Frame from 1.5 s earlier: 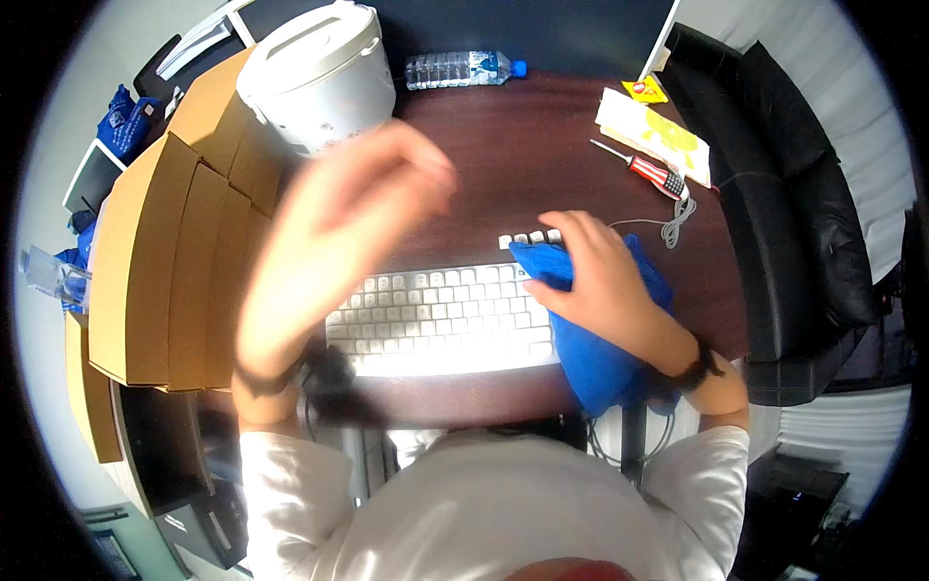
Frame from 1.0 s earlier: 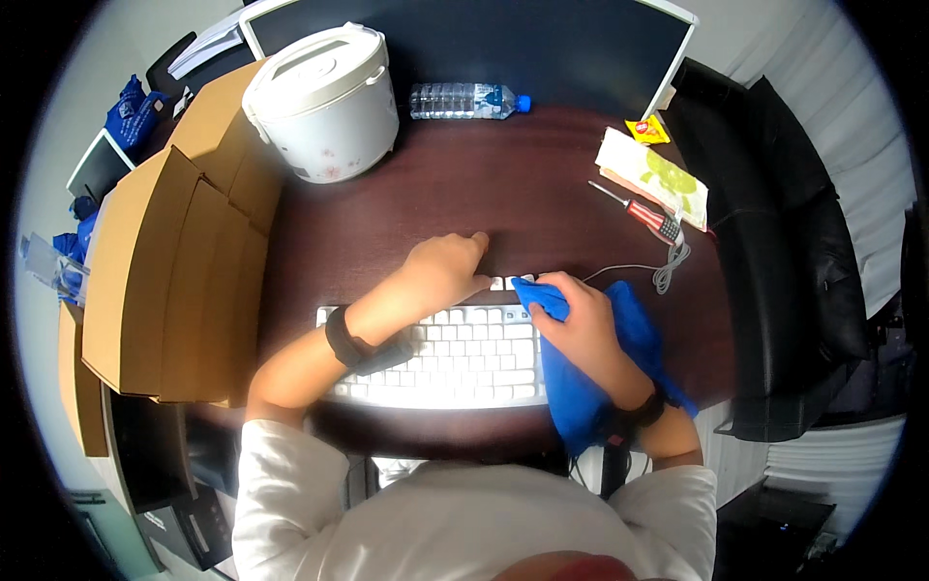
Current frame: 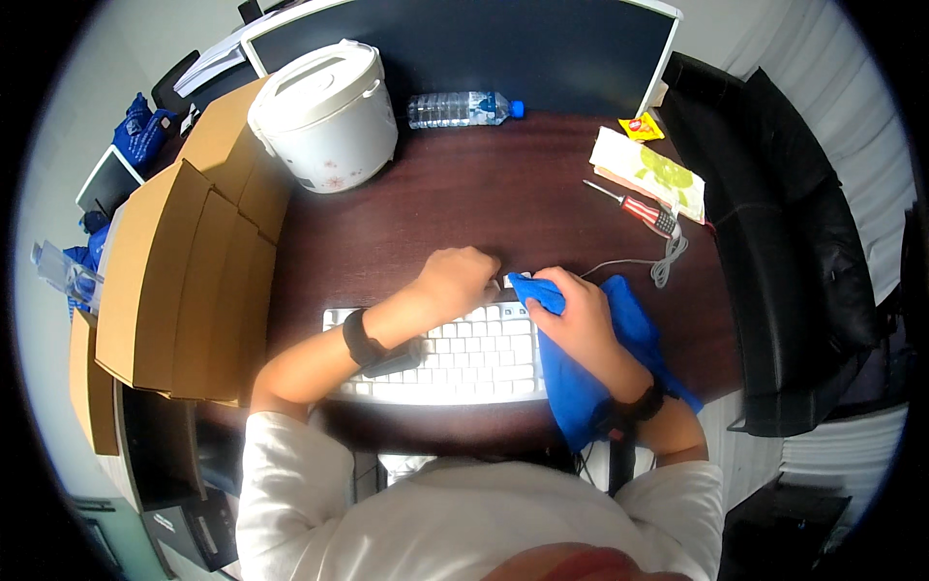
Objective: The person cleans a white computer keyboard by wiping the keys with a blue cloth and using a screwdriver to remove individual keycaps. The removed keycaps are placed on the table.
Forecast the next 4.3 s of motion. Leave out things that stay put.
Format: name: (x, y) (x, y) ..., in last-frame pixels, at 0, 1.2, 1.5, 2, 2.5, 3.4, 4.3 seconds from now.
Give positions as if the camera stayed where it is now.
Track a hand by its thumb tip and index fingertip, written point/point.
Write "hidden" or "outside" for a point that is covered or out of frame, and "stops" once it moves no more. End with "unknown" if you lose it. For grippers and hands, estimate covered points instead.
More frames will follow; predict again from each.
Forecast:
white keycap: (495, 285) (507, 291) (504, 287) (503, 286) (508, 294) (516, 309) (509, 299)
left hand: (491, 289)/(483, 277) (511, 303)/(512, 289) (508, 297)/(509, 286) (504, 294)/(510, 279) (511, 304)/(518, 293) (518, 323)/(526, 304) (515, 305)/(521, 294)
right hand: (529, 300)/(536, 278) (532, 309)/(532, 284) (536, 310)/(533, 288) (542, 308)/(542, 285) (533, 312)/(530, 285) (542, 309)/(537, 284) (549, 309)/(539, 284)

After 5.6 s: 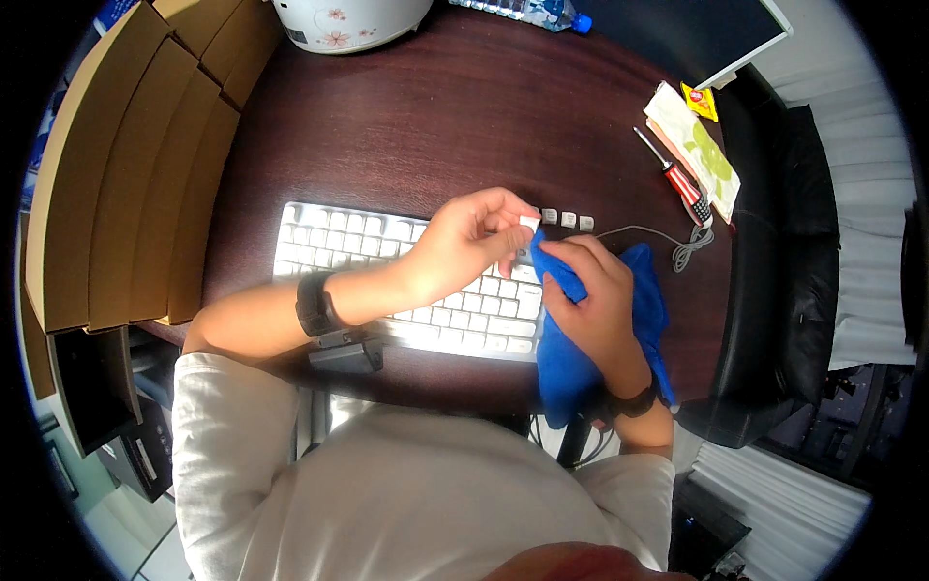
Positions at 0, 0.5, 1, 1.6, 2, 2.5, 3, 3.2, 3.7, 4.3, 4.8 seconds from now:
blue cloth: (570, 357) (585, 343) (589, 351) (590, 355) (585, 358) (585, 357) (586, 358) (582, 357) (569, 359) (634, 355) (674, 335)
white keycap: (528, 224) (531, 250) (519, 247) stops
left hand: (526, 237)/(536, 223) (527, 261)/(535, 243) (513, 259)/(516, 241) (513, 254)/(515, 236) (506, 250)/(506, 241) (510, 242)/(504, 236) (513, 243)/(508, 234) (514, 245)/(505, 236) (511, 246)/(497, 238) (521, 229)/(508, 218) (523, 214)/(519, 185)
right hand: (549, 274)/(548, 243) (596, 254)/(597, 229) (582, 253)/(589, 226) (583, 254)/(591, 229) (580, 250)/(585, 227) (582, 248)/(585, 224) (581, 249)/(586, 224) (566, 247)/(576, 224) (549, 241)/(563, 219) (665, 266)/(671, 234) (625, 230)/(641, 202)

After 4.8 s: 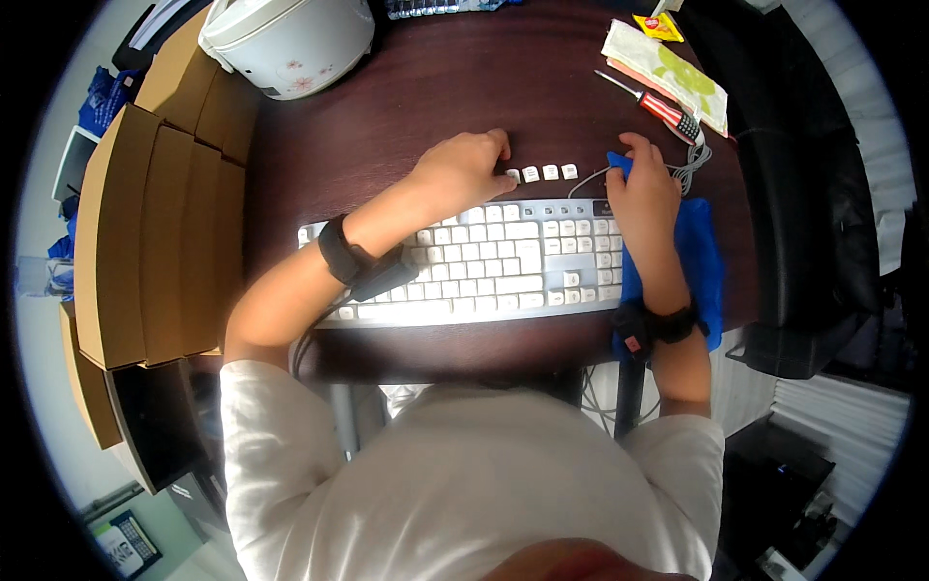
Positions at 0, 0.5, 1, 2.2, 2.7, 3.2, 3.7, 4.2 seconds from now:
blue cloth: (697, 261) (701, 258) (683, 251) (670, 243) (678, 244) stops
white keycap: (512, 176) (540, 190) (549, 192) (554, 191) stops
left hand: (510, 181)/(500, 157) (536, 200)/(531, 188) (549, 207)/(547, 189) (552, 203)/(555, 192) (544, 202)/(547, 184) (545, 198)/(548, 183) (551, 196)/(552, 191) (551, 191)/(553, 187)
right hand: (616, 170)/(624, 139) (614, 168)/(621, 158) (584, 182)/(593, 170) (571, 203)/(576, 190) (573, 198)/(578, 189) (571, 203)/(575, 193) (568, 203)/(574, 192) (579, 197)/(584, 185)

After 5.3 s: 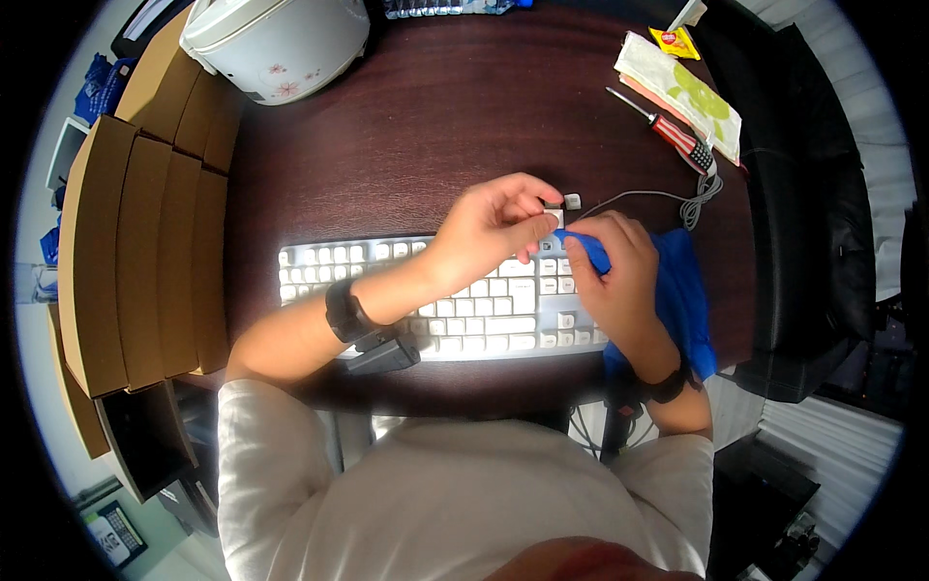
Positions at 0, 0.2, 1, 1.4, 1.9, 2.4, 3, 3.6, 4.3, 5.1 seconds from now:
right hand: (570, 242)/(575, 232) (579, 234)/(587, 223) (557, 254)/(561, 242) (583, 231)/(590, 222) (566, 244)/(573, 233) (584, 233)/(591, 224) (569, 243)/(575, 232) (585, 234)/(594, 223) (570, 243)/(575, 231) (575, 238)/(581, 226)

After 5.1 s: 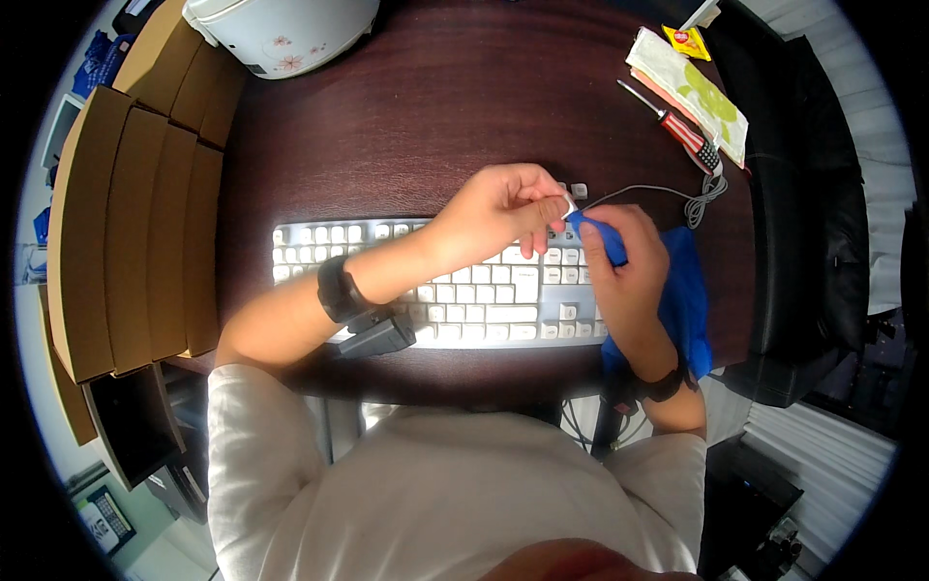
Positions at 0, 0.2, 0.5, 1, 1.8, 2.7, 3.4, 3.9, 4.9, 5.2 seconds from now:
white keycap: (568, 208) (569, 209) (570, 219) (540, 235) (532, 235) (529, 235) stops
left hand: (562, 206)/(567, 211) (564, 209)/(569, 212) (564, 220)/(570, 219) (534, 229)/(537, 220) (526, 232)/(522, 224) (533, 234)/(522, 226) (531, 228)/(513, 222) (531, 228)/(516, 221) (530, 227)/(517, 224) (528, 213)/(515, 210)
right hand: (581, 228)/(588, 217) (579, 230)/(585, 218) (605, 216)/(612, 206) (599, 217)/(609, 207) stops

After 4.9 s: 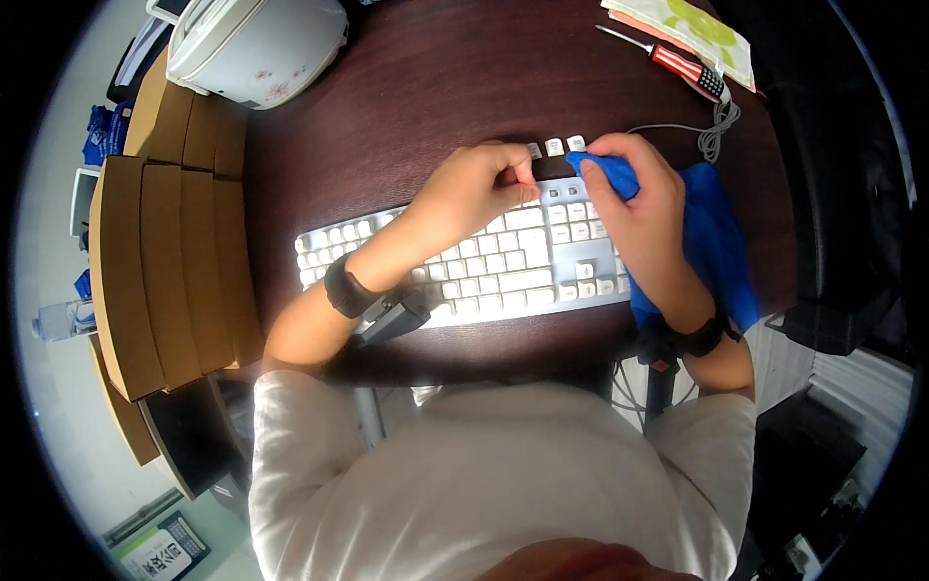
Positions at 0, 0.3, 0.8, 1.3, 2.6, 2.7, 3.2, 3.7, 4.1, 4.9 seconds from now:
white keycap: (534, 150) (534, 150) (530, 150) (554, 176) (567, 166) (560, 157) (563, 151) (572, 175) (559, 156) (561, 153)
left hand: (535, 191)/(521, 190) (529, 177)/(517, 176) (524, 161)/(514, 139) (548, 190)/(539, 175) (565, 179)/(560, 165) (561, 174)/(556, 158) (565, 164)/(567, 144) (571, 179)/(572, 171) (558, 163)/(563, 152) (565, 164)/(564, 149)

